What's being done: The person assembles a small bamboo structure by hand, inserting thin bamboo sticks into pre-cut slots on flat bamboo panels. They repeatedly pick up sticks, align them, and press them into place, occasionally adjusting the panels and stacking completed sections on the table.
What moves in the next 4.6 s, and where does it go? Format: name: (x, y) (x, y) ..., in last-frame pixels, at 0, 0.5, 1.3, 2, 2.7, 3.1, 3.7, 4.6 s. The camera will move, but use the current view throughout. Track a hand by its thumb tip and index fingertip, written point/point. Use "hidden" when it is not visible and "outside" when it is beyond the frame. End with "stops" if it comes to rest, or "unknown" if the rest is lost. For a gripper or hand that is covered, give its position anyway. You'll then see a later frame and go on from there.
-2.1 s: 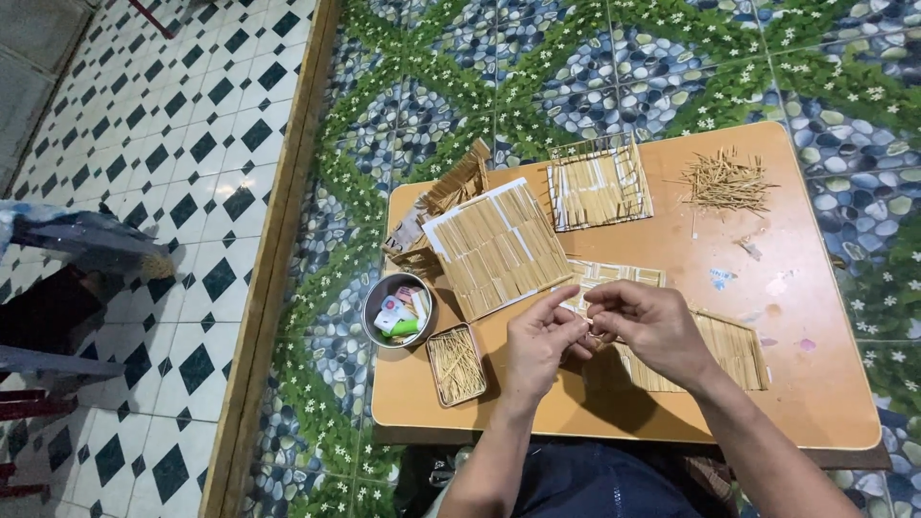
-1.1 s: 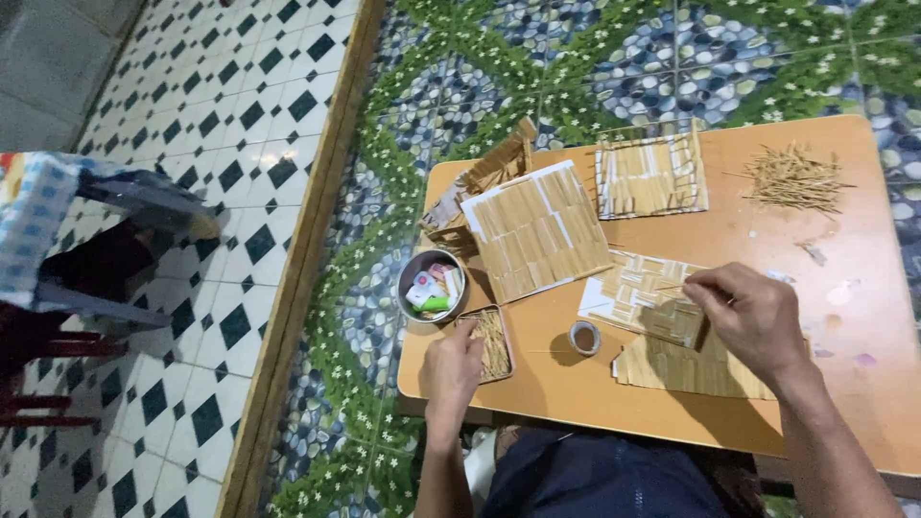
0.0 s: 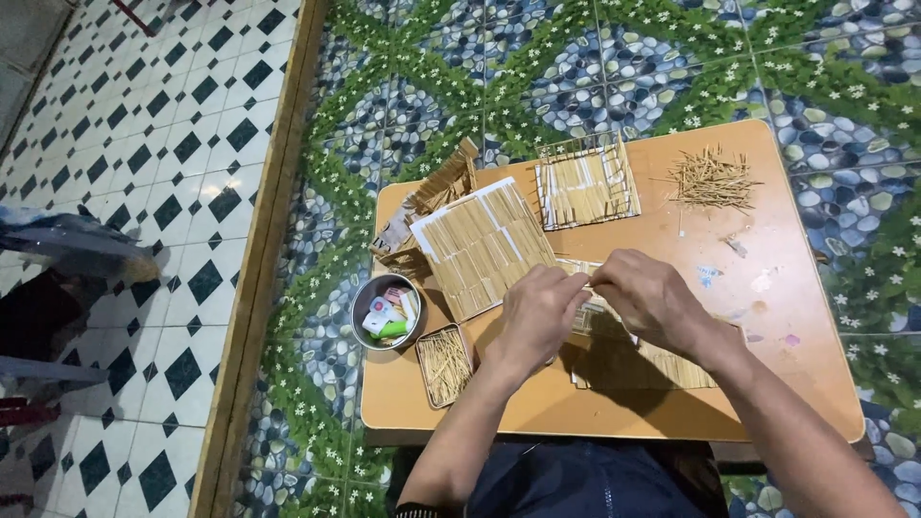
thin bamboo stick: (589, 286) (579, 291) (562, 298) (583, 325) (586, 342) stops
left hand: (588, 295)/(588, 286) (490, 276)/(495, 273) (561, 297)/(558, 293) (583, 335)/(584, 334) (582, 345)/(580, 345) (586, 347)/(584, 347) (583, 347)/(583, 346) (570, 340)/(571, 341)
right hand: (597, 285)/(598, 287) (566, 249)/(569, 259) (567, 306)/(565, 305) (588, 325)/(586, 319) (592, 331)/(588, 331) (589, 332)/(586, 335) (592, 337)/(585, 337) (597, 334)/(597, 341)

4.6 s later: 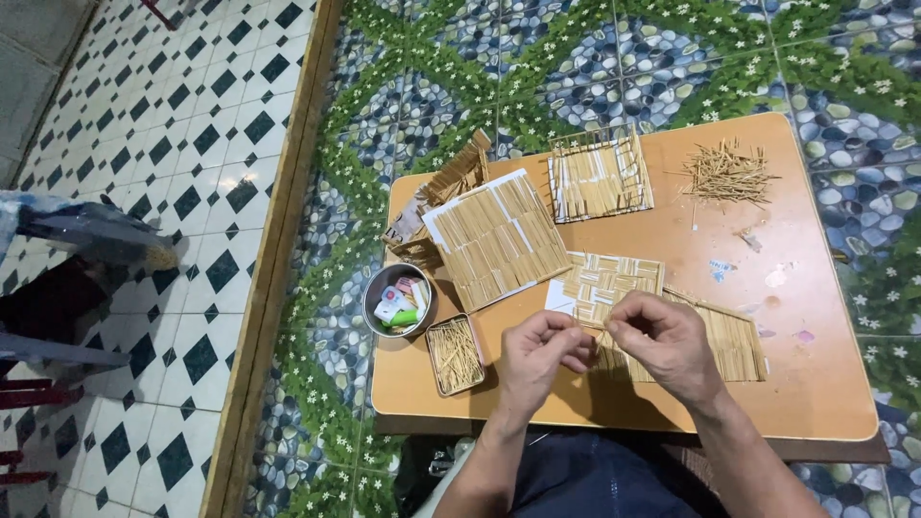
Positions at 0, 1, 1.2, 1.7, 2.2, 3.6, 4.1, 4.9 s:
thin bamboo stick: hidden hidden (441, 349) (551, 357) (555, 375) (589, 334) hidden hidden
left hand: (579, 329)/(579, 330) (440, 357)/(447, 357) (443, 351)/(440, 340) (547, 355)/(549, 348) (548, 367)/(548, 364) (593, 346)/(594, 324) (460, 348)/(457, 321) (481, 296)/(458, 275)
right hand: (605, 323)/(606, 330) (576, 296)/(576, 303) (569, 296)/(575, 304) (551, 367)/(561, 379) (559, 378)/(560, 388) (593, 334)/(592, 348) (690, 229)/(692, 227) (650, 308)/(664, 317)

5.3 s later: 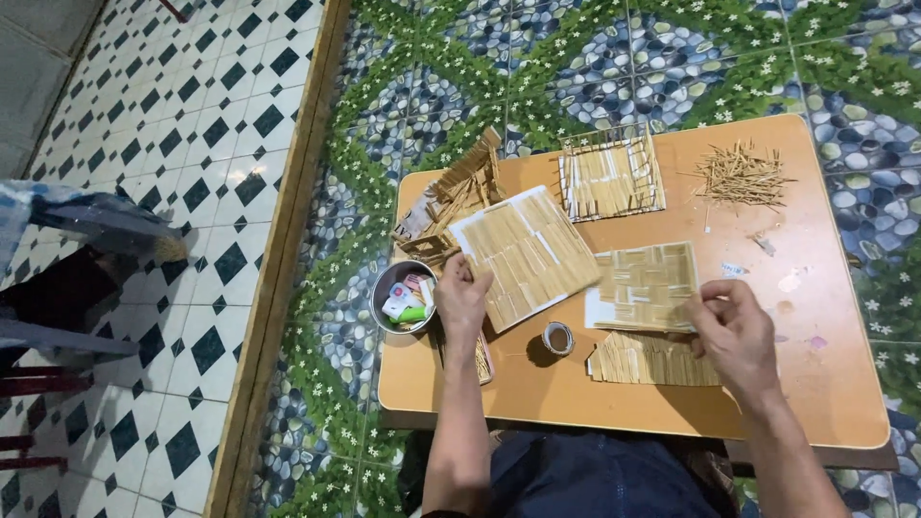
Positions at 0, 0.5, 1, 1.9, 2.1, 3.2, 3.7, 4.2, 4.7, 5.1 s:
large square bamboo panel on white backing: (525, 256) (514, 231) (508, 288) (436, 185) (448, 188) (414, 194) (368, 211) (449, 194) (503, 203) (541, 199)
checker-weave bamboo panel: (643, 288) (669, 245) (537, 226) (456, 228) (464, 232) (441, 238) (402, 249) (463, 244) (513, 248) (549, 244)
left hand: (488, 276)/(476, 260) (467, 247)/(458, 227) (503, 250)/(472, 213) (428, 256)/(426, 241) (432, 263)/(427, 242) (419, 265)/(403, 237) (389, 280)/(365, 257) (443, 266)/(432, 241) (486, 272)/(479, 240) (523, 264)/(505, 231)
right hand: (688, 302)/(697, 297) (723, 276)/(740, 261) (604, 232)/(608, 227) (562, 263)/(570, 263) (620, 242)/(622, 239) (554, 277)/(563, 271) (477, 368)/(470, 368) (583, 289)/(583, 292) (627, 258)/(631, 265) (689, 254)/(682, 266)

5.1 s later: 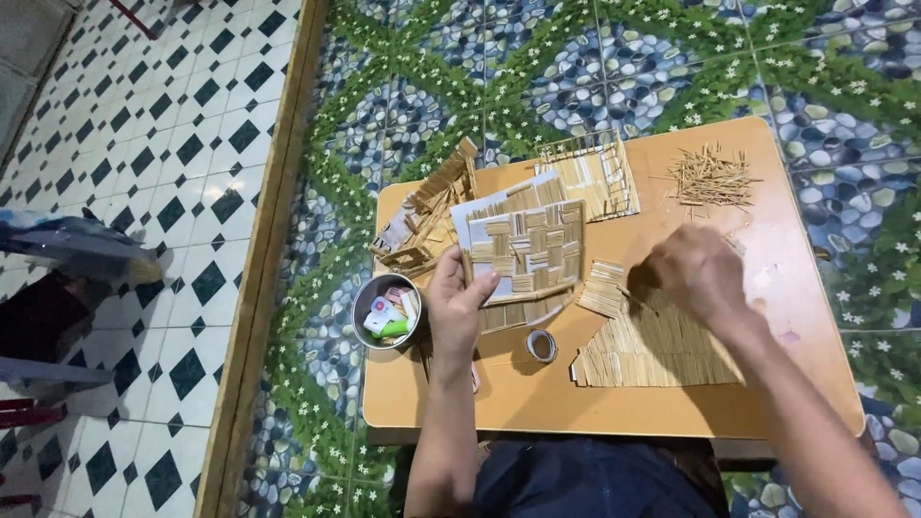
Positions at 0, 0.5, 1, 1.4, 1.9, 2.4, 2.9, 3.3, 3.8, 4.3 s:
large square bamboo panel on white backing: (515, 210) (529, 300) (526, 298) (531, 317) (531, 319) (521, 319) (513, 318) (502, 315) (460, 252) (422, 247)
checker-weave bamboo panel: (527, 253) (511, 259) (514, 262) (522, 273) (516, 282) (511, 262) (512, 257) (503, 249) (463, 222) (425, 215)
gable-shaped bamboo panel: (662, 348) (662, 348) (663, 345) (694, 336) (616, 269) (582, 286) (561, 293) (546, 292) (502, 264) (468, 257)
left hand: (502, 274)/(484, 241) (490, 282)/(465, 245) (485, 289)/(471, 253) (492, 295)/(478, 257) (489, 285)/(461, 254) (498, 293)/(477, 266) (498, 281)/(484, 263) (490, 294)/(467, 262) (446, 267)/(418, 237) (412, 268)/(376, 244)
right hand: (666, 257)/(660, 269) (645, 285)/(640, 285) (685, 297)/(681, 299) (718, 301)/(717, 297) (659, 227)/(664, 216) (645, 255)/(642, 247) (608, 279)/(609, 274) (644, 278)/(647, 267) (637, 286)/(641, 287) (536, 394)/(539, 337)

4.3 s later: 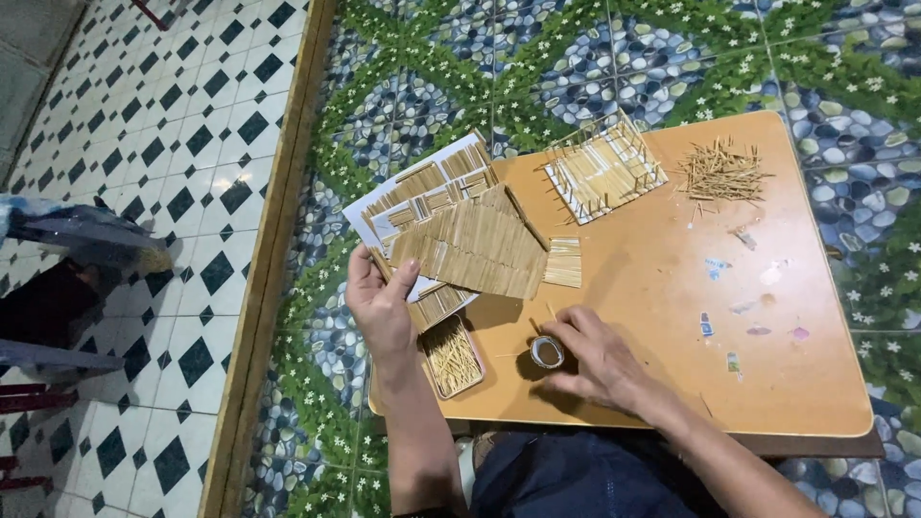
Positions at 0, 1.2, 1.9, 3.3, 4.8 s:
large square bamboo panel on white backing: (429, 237) (558, 375) (559, 370) (557, 366) (556, 335)
checker-weave bamboo panel: (432, 206) (556, 300) (557, 300) (566, 295) (543, 275)
gable-shaped bamboo panel: (475, 246) (605, 348) (609, 351) (609, 356) (593, 326)
small bamboo slat piece: (564, 262) (564, 262) (564, 251) (592, 229) (548, 298)
small round cup: (547, 351) (525, 198) stops
left hand: (418, 258)/(383, 234) (541, 348)/(520, 305) (534, 348)/(517, 302) (532, 343)/(501, 297) (541, 318)/(517, 286)
right hand: (539, 386)/(543, 330) (526, 215)/(532, 199) (570, 218)/(578, 233) (609, 218)/(620, 220) (561, 268)/(559, 254)

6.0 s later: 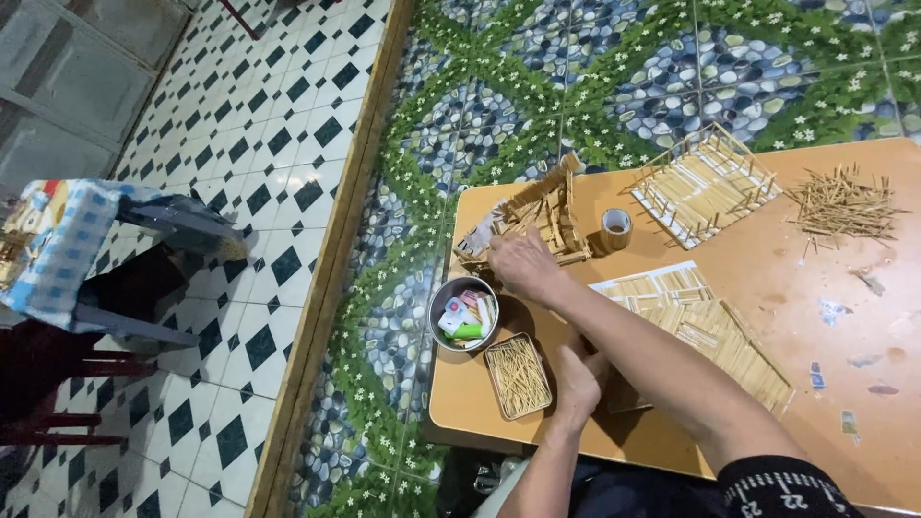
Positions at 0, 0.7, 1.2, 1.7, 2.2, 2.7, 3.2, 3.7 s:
large square bamboo panel on white backing: (648, 324) (641, 362) (635, 371) (636, 369) (637, 363) (615, 374) stops
checker-weave bamboo panel: (659, 295) (620, 319) (684, 287) (611, 316) (646, 302) (624, 310) stops
gable-shaped bamboo panel: (712, 353) (651, 355) (729, 349) (738, 345) (688, 364) (667, 364) stops
partly built bamboo house: (525, 219) (515, 235) (513, 235) (515, 217) (576, 190) (776, 290) (826, 404) (827, 401)
left hand: (622, 340)/(605, 336) (625, 341)/(597, 343) (612, 343)/(601, 306) (621, 351)/(605, 315) (604, 355)/(596, 323) (566, 343)/(563, 318) (507, 210)/(518, 196) (503, 220)/(511, 223)
right hand: (501, 267)/(498, 267) (539, 187)/(514, 185) (501, 197)/(515, 210) (495, 175)/(515, 197) (566, 137)/(572, 156) (790, 235)/(782, 222) (858, 352)/(849, 342) (861, 358)/(852, 357)

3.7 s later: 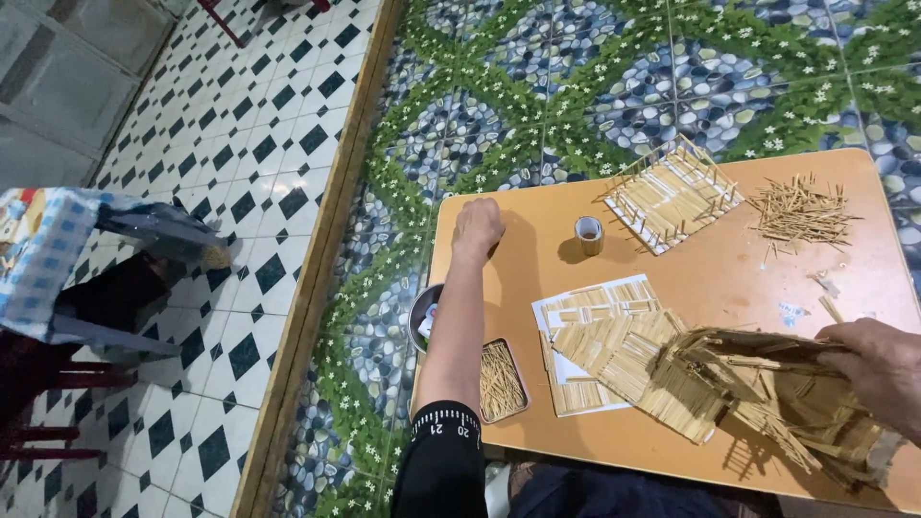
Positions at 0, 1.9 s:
left hand: (482, 226)/(490, 228) (465, 374)/(467, 376)

